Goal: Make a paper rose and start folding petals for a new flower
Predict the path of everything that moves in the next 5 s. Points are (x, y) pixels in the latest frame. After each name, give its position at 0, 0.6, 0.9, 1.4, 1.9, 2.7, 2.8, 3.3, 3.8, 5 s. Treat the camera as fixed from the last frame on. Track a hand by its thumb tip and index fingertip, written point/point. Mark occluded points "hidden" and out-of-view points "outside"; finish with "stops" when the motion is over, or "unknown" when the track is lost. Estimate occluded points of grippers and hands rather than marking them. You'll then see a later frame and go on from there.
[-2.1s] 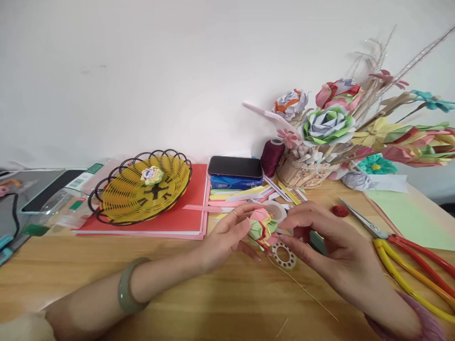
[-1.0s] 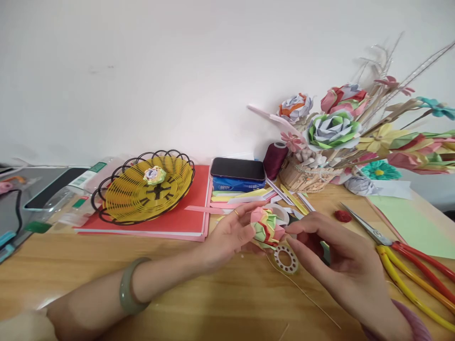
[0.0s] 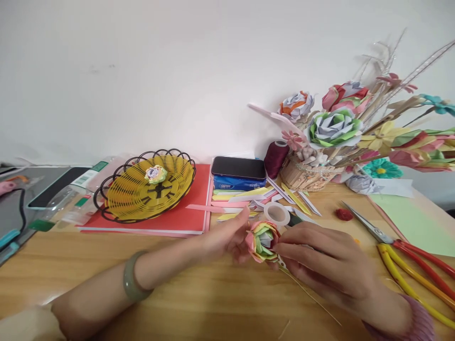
small green, pink, red and yellow paper rose: (263, 242) (260, 233) (260, 226) (258, 229) stops
left hand: (248, 205)/(270, 246) (252, 216)/(276, 223) (262, 246)/(264, 208) (252, 251)/(266, 217) (254, 244)/(277, 227) (257, 243)/(277, 230) (259, 243)/(275, 229) (258, 241)/(273, 224) (256, 243)/(268, 219) (256, 242)/(272, 222)
right hand: (289, 257)/(274, 256) (300, 230)/(295, 227) (277, 233)/(276, 243) (272, 232)/(270, 241) (274, 229)/(271, 245) (278, 234)/(273, 239) (277, 228)/(274, 242) (272, 227)/(271, 243) (274, 230)/(270, 243) (279, 236)/(272, 238)

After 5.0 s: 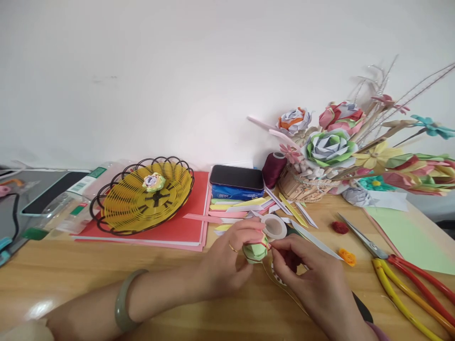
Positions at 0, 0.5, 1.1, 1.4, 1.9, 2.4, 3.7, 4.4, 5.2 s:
small green, pink, red and yellow paper rose: (256, 246) (257, 251) (257, 250) (257, 254) (259, 255) (258, 251) (261, 243) (263, 247) (266, 248)
left hand: (252, 258)/(267, 240) (254, 260)/(272, 246) (257, 261)/(269, 246) (260, 265)/(272, 249) (259, 265)/(275, 246) (260, 259)/(272, 242) (265, 273)/(262, 219) (248, 232)/(269, 242) (266, 269)/(270, 233)
right hand: (275, 252)/(268, 253) (274, 251)/(269, 257) (265, 255)/(267, 260) (265, 262)/(268, 267) (261, 264)/(268, 265) (262, 260)/(267, 263) (291, 230)/(286, 235) (281, 248)/(277, 246) (278, 249)/(276, 255)

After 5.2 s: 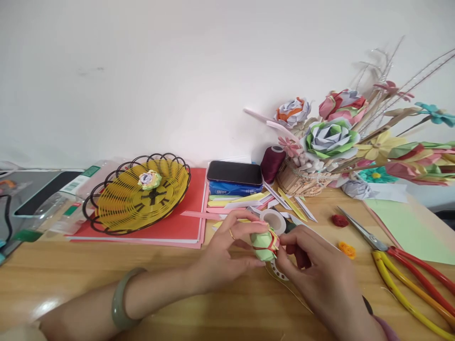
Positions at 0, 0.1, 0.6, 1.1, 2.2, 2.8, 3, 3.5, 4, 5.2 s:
small green, pink, red and yellow paper rose: (264, 243) (262, 240) (260, 237) (259, 245) (257, 237) (262, 242) (260, 240) (257, 238) stops
left hand: (265, 265)/(269, 229) (263, 262)/(267, 228) (261, 256)/(260, 223) (252, 260)/(260, 239) (262, 263)/(258, 229) (265, 268)/(262, 232) (266, 271)/(260, 227) (261, 258)/(255, 221) (266, 263)/(257, 227) (263, 255)/(256, 226)
right hand: (277, 245)/(275, 250) (278, 245)/(275, 250) (275, 243)/(268, 248) (281, 259)/(273, 270) (273, 246)/(270, 257) (281, 249)/(274, 244) (278, 247)/(270, 242) (275, 245)/(264, 250) (275, 250)/(271, 242) (275, 245)/(262, 244)

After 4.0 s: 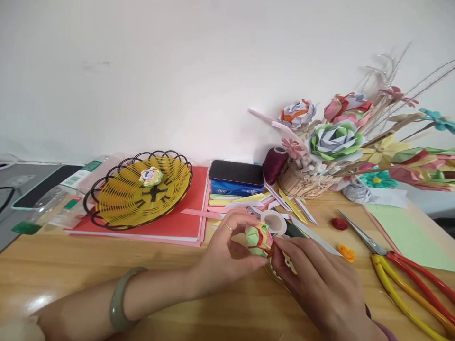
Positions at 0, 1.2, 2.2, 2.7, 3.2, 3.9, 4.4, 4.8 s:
right hand: (276, 251)/(272, 242) (276, 246)/(264, 244) (277, 241)/(269, 247) (275, 247)/(273, 250) (282, 244)/(275, 240) (272, 247)/(269, 256) (273, 244)/(270, 254) (267, 250)/(275, 262)

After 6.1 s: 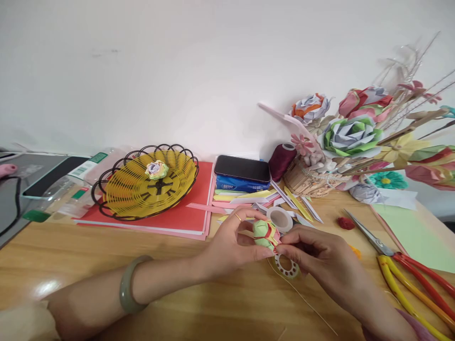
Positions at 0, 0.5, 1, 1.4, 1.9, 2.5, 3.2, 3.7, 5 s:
small green, pink, red and yellow paper rose: (267, 236) (268, 238) (268, 238) (269, 240) (270, 238) (275, 246) (269, 228) (266, 252) (267, 235)
left hand: (277, 256)/(267, 223) (280, 261)/(270, 225) (280, 264)/(270, 226) (279, 265)/(273, 228) (259, 222)/(272, 212) (271, 266)/(282, 233) (271, 249)/(267, 211) (254, 211)/(268, 249) (270, 244)/(282, 221)
right hand: (276, 245)/(278, 253) (274, 243)/(279, 255) (276, 245)/(279, 258) (275, 246)/(279, 258) (300, 233)/(294, 233) (290, 246)/(286, 245) (273, 248)/(276, 214) (282, 264)/(263, 240) (280, 246)/(270, 237)

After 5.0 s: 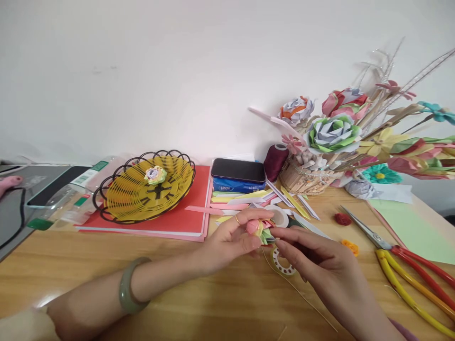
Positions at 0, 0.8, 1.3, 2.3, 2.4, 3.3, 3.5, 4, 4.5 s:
left hand: (263, 239)/(274, 217) (271, 260)/(266, 213) (272, 265)/(273, 219) (271, 259)/(281, 226) (269, 256)/(278, 221) (272, 262)/(279, 223) (269, 257)/(279, 219) (269, 259)/(278, 222) (271, 260)/(279, 225)
right hand: (274, 241)/(264, 233) (277, 249)/(271, 247) (276, 245)/(273, 248) (276, 244)/(272, 248) (275, 243)/(270, 250) (275, 241)/(266, 245) (276, 239)/(267, 238) (272, 242)/(267, 250) (274, 242)/(269, 251)

